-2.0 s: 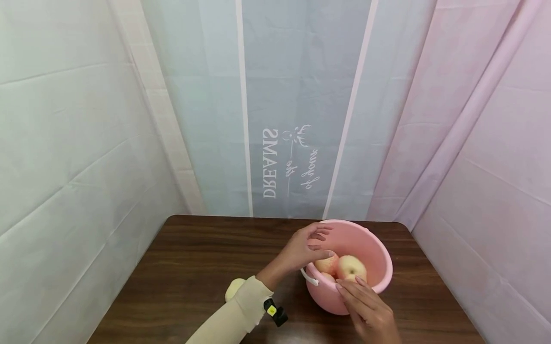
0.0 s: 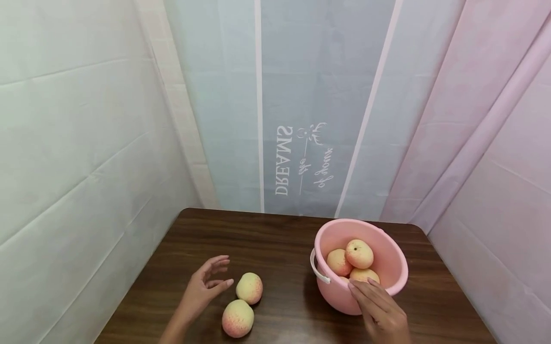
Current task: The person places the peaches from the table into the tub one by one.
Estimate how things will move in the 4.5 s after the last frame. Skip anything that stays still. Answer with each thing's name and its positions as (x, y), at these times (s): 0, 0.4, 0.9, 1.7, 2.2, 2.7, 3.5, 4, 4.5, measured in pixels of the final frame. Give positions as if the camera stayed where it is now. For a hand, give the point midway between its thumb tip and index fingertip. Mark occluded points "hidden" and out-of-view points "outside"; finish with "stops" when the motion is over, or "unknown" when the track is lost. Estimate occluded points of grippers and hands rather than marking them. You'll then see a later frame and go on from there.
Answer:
yellow-pink peach: (238, 318) (238, 318) (238, 318) (238, 318) (238, 319) (238, 319) (234, 317) (228, 305) (228, 299)
left hand: (232, 271) (233, 278) (236, 295) (232, 311) (234, 315) (238, 318) (234, 316) (228, 305) (229, 299)

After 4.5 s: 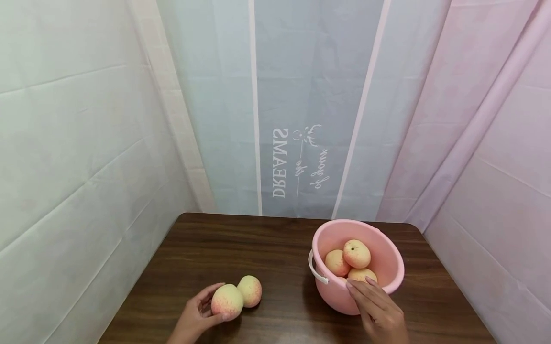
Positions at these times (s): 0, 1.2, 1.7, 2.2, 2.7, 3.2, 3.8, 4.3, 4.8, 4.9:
yellow-pink peach: (227, 302) (231, 294) (235, 288) (241, 283) (250, 278) (256, 273) (268, 263) (274, 259) (281, 256) (282, 255)
left hand: (228, 302) (233, 293) (236, 288) (241, 282) (252, 278) (259, 273) (270, 263) (276, 258) (283, 256) (284, 255)

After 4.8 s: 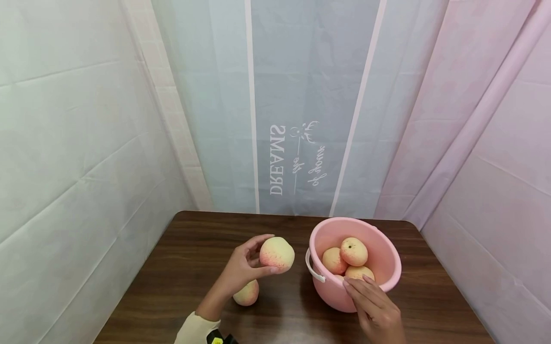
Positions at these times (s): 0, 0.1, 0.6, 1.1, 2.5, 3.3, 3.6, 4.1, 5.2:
yellow-pink peach: (277, 255) (278, 254) (284, 252) (290, 250) (300, 242) (306, 238) (309, 239) (314, 239) (326, 241)
left hand: (280, 255) (281, 254) (287, 251) (293, 249) (303, 240) (309, 238) (312, 238) (318, 238) (331, 240)

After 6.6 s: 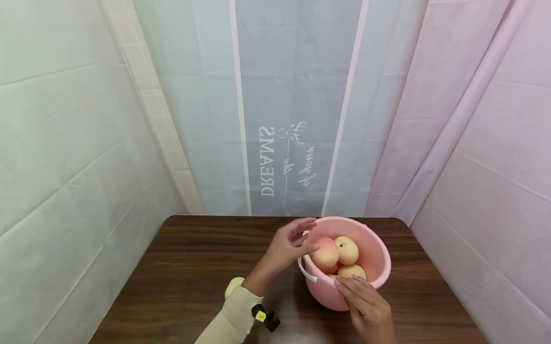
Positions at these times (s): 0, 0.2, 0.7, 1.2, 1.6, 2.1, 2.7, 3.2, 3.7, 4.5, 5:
left hand: (322, 235) (315, 235) (302, 239) (296, 241) (293, 244) (289, 247) (274, 253) (270, 258) (264, 262) (257, 268) (255, 270)

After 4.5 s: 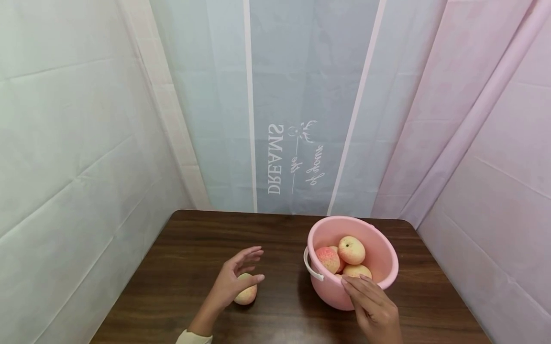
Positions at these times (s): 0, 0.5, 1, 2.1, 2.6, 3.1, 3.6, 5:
left hand: (264, 264) (262, 267) (260, 267) (252, 274) (250, 275) (246, 278) (246, 282) (249, 288)

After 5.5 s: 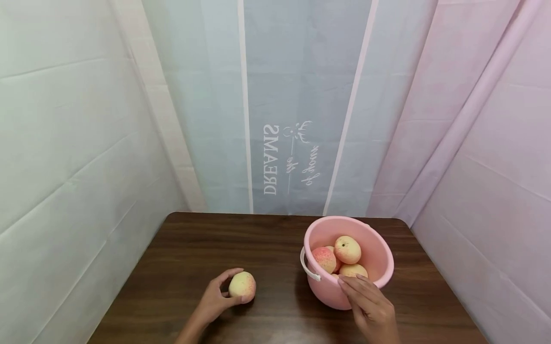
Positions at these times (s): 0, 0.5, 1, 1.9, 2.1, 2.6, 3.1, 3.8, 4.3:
yellow-pink peach: (242, 287) (242, 284) (243, 283) (243, 281) (244, 279) (247, 278) (248, 276) (250, 273) (253, 270)
left hand: (247, 287) (247, 284) (248, 283) (248, 280) (249, 279) (252, 277) (253, 275) (254, 272) (258, 268)

